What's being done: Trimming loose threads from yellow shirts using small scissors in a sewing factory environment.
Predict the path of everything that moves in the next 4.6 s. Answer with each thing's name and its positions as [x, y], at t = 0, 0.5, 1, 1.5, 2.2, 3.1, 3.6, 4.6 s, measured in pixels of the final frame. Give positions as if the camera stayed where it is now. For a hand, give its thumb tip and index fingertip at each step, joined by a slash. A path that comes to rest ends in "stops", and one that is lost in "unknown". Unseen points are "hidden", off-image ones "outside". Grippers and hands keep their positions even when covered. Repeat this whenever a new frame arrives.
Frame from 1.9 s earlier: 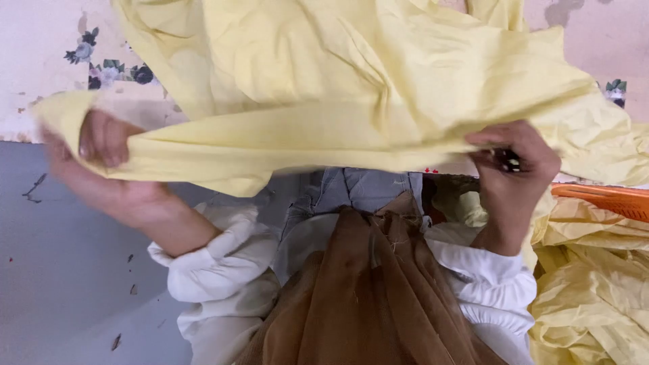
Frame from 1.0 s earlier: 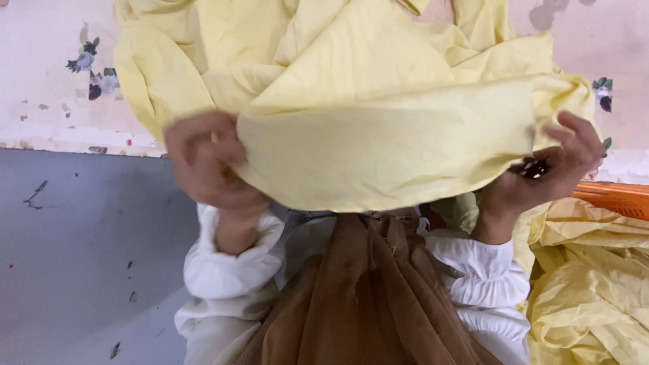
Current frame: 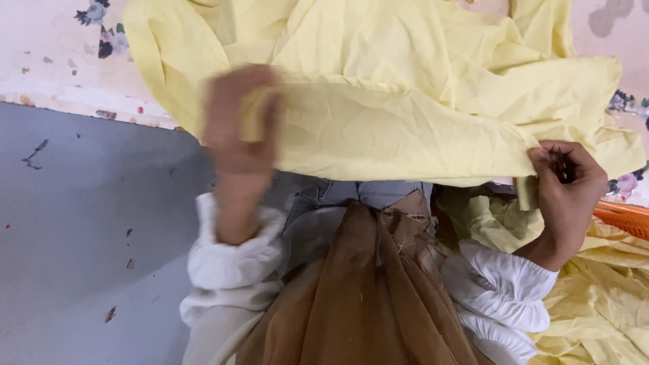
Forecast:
small black thread snips: [561, 167] [551, 163] [537, 174] [593, 176] [501, 194] [622, 181] [600, 137] [584, 131]
yellow shirt: [365, 86] [378, 79] [393, 74] [388, 80] [382, 84] [363, 87] [335, 52] [326, 55]
left hand: [289, 96]/[281, 79] [377, 91]/[365, 56] [397, 119]/[378, 148] [308, 92]/[293, 138] [393, 163]/[380, 133] [242, 150]/[209, 125] [258, 63]/[260, 49] [522, 111]/[515, 104]
right hand: [537, 152]/[538, 147] [532, 163]/[526, 149] [492, 160]/[507, 143] [559, 159]/[544, 159] [444, 163]/[468, 151] [645, 127]/[629, 133] [583, 111]/[581, 105] [573, 94]/[570, 92]

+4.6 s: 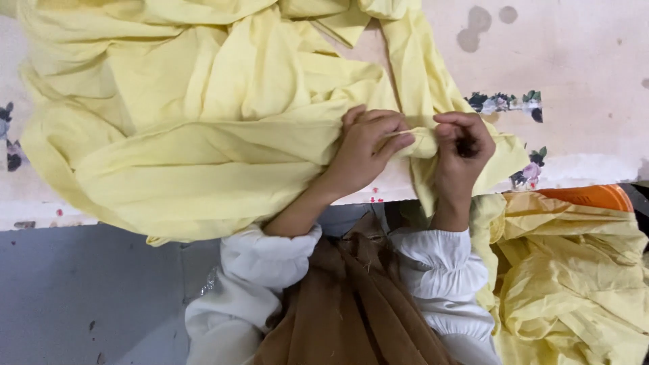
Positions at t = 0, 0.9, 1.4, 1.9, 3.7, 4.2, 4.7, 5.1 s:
small black thread snips: [465, 145] hidden hidden hidden hidden hidden [544, 72] [349, 155]
yellow shirt: [223, 127] [315, 234] [356, 296] [611, 274] hidden hidden hidden hidden
yellow shirt: hidden [218, 34] [218, 34] [218, 34] [289, 175] [258, 216] [255, 223] [247, 186]
yellow shirt: hidden outside outside outside [8, 69] [26, 83] stops
left hand: [412, 137]/[407, 130] [337, 331]/[338, 306] [349, 342]/[356, 285] [250, 50]/outside [235, 26]/outside [267, 227]/[247, 214] [53, 244]/[66, 224] [297, 227]/[277, 174]
right hand: [444, 116]/[446, 112] [442, 142]/[433, 128] [377, 339]/[362, 308] [555, 327]/[569, 317] [462, 309]/[443, 284] [208, 187]/[186, 114] [490, 45]/[498, 42] [333, 153]/[329, 94]

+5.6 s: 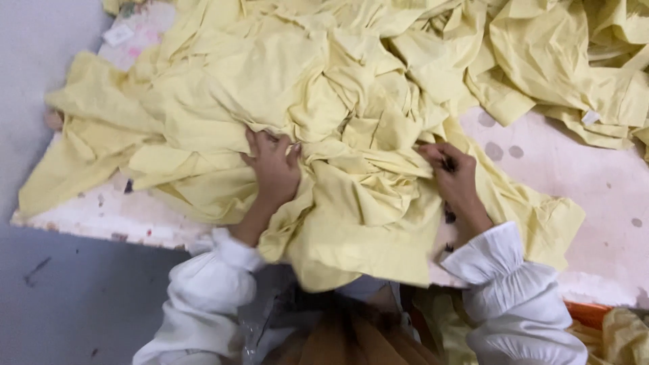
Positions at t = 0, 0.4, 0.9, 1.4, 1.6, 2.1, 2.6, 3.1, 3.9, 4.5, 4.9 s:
small black thread snips: [444, 161] [444, 153] [544, 177] [487, 175] [466, 174] [426, 299] [441, 293] [472, 323] [450, 342] [419, 320] [420, 323]
yellow shirt: [355, 198] [363, 142] [321, 187] [317, 203] [314, 206] [322, 226] [311, 230] [315, 228] [330, 252] [333, 239] [333, 237]
yellow shirt: [203, 112] [219, 62] [119, 159] [119, 159] [119, 159] [119, 159] [119, 159] [119, 159] hidden hidden hidden
left hand: [300, 147]/[292, 147] [332, 86]/[330, 86] [213, 145]/[213, 151] [253, 208]/[259, 189] [266, 212]/[263, 201] [372, 291]/[350, 243] [362, 312]/[350, 293] [366, 292]/[369, 264] [384, 320]/[374, 292] [386, 329]/[387, 317] [398, 338]/[401, 315]
right hand: [421, 154]/[420, 147] [422, 148]/[432, 145] [551, 151]/[536, 158] [479, 167]/[479, 167] [456, 174]/[464, 163] [402, 280]/[403, 283] [409, 270]/[407, 273] [463, 300]/[442, 280] [449, 360]/[452, 323] [419, 325]/[430, 314] [423, 335]/[433, 323]

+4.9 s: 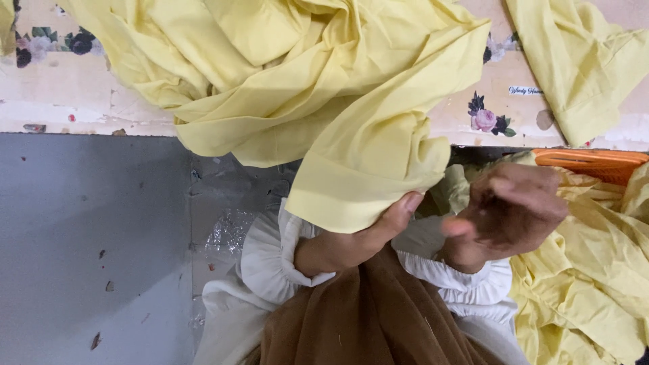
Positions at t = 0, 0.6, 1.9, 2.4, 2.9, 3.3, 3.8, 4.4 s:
small black thread snips: [451, 188] [453, 193] [451, 215] [441, 193] [440, 193] [450, 199] [439, 189] [429, 218]
yellow shirt: [314, 81] [309, 83] [321, 85] [329, 81] [332, 79] [329, 80] [326, 81] [317, 81]
left hand: [413, 212]/[418, 185] [408, 193]/[410, 170] [402, 204]/[373, 130] [411, 219]/[376, 144] [412, 220]/[375, 148] [405, 215]/[353, 139] [406, 216]/[358, 134] [407, 209]/[351, 135]
right hand: [458, 203]/[474, 185] [430, 202]/[457, 144] [434, 205]/[438, 171] [436, 202]/[455, 181] [440, 198]/[454, 186] [447, 201]/[453, 183] [448, 194]/[455, 192] [430, 214]/[439, 207]

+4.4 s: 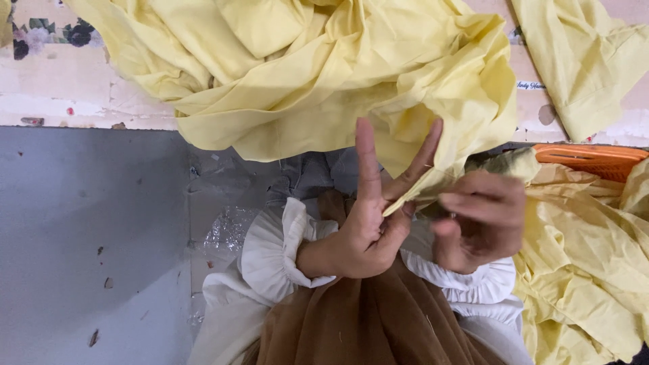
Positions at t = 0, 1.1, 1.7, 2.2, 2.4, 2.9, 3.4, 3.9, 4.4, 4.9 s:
small black thread snips: [436, 211] [465, 190] [454, 124] [458, 134] [460, 138] [593, 91] [446, 62] [483, 97] outside [597, 62]
yellow shirt: [324, 71] [318, 73] [281, 25] outside outside outside outside outside [294, 8] [311, 13]
left hand: [414, 202]/[359, 126] [375, 158]/[368, 162] [386, 117]/[388, 115] [370, 127]/[446, 153] [363, 55]/[390, 50] [388, 74]/[375, 37] [392, 97]/[374, 51] [370, 79]/[362, 26] [387, 94]/[395, 122] [397, 81]/[399, 47]
right hand: [436, 207]/[446, 200] [452, 228]/[460, 189] [449, 126]/[470, 113] [464, 53]/[470, 36] [420, 123]/[421, 83] [507, 56]/[509, 77] [439, 78]/[460, 54] [446, 71]/[450, 61] [569, 64]/[590, 40] [629, 62]/[553, 4]

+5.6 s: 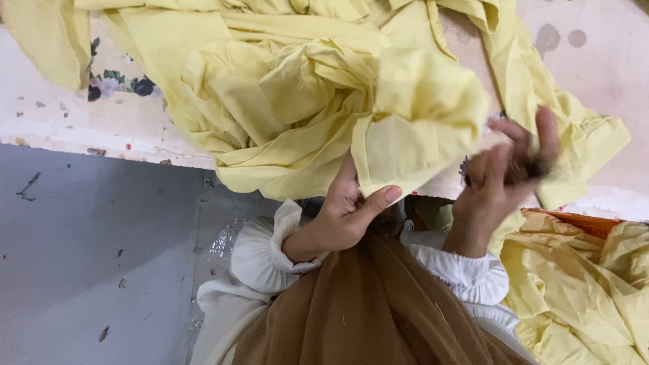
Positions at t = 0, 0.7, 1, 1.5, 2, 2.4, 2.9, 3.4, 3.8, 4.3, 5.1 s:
small black thread snips: [527, 168] [461, 158] [487, 177] [511, 176] [475, 199] [488, 218] [443, 199] [436, 197] [501, 171] [476, 157] [433, 210]
yellow shirt: [314, 106] [308, 114] [307, 110] [298, 105] [301, 106] [309, 105] [313, 106] [310, 106] [315, 111] stops
left hand: [390, 189]/[389, 137] [387, 190]/[399, 162] [350, 146]/[362, 136] [385, 182]/[373, 200] [406, 191]/[401, 156] [408, 184]/[405, 187] [411, 190]/[410, 187] [405, 194]/[406, 186] [393, 189]/[416, 196] [361, 171]/[390, 196] [400, 206]/[389, 198]
right hand: [508, 142]/[536, 123] [442, 155]/[440, 143] [456, 158]/[451, 160] [471, 142]/[478, 137] [425, 182]/[428, 179] [461, 209]/[444, 200] [427, 200]/[452, 196] [435, 200]/[457, 198] [469, 158]/[467, 144] [436, 168]/[418, 126] [437, 219]/[424, 194]

